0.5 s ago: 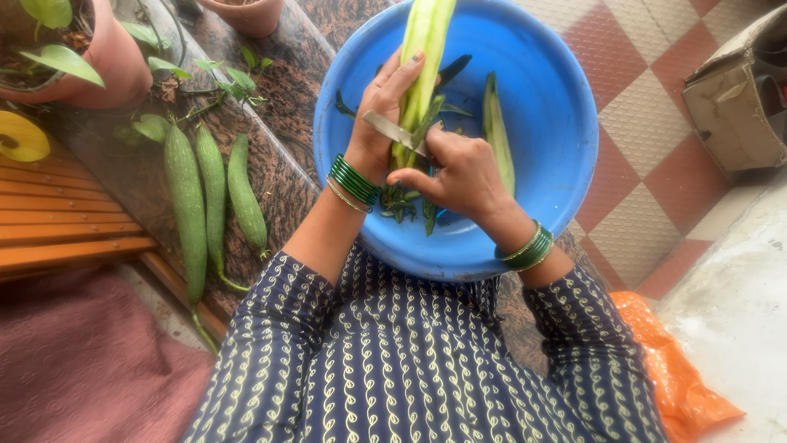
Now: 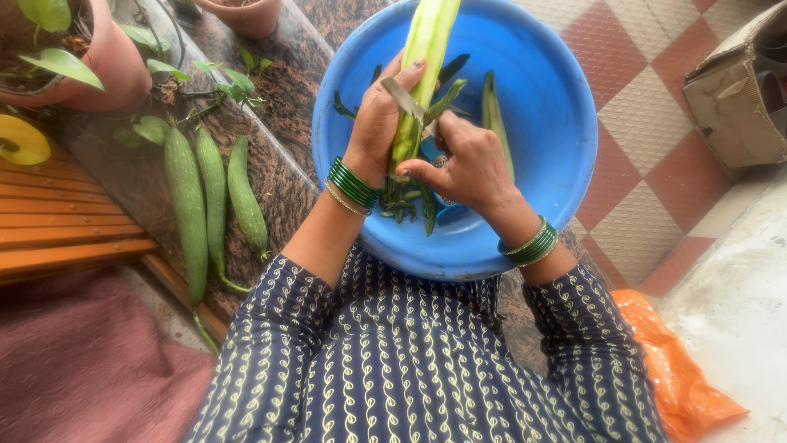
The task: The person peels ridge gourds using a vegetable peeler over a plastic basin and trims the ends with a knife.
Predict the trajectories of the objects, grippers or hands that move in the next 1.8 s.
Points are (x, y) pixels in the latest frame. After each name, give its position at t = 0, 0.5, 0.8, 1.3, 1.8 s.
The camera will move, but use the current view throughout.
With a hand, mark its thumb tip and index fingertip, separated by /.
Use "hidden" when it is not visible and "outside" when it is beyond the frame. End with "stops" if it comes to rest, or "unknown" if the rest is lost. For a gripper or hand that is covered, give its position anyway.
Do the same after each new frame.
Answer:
small knife with blue handle: (421, 116) (414, 127) (410, 143) (415, 130) (414, 129)
right hand: (397, 170)/(444, 147) (398, 170)/(443, 156) (393, 173)/(431, 156) (395, 172)/(442, 152) (395, 173)/(445, 155)

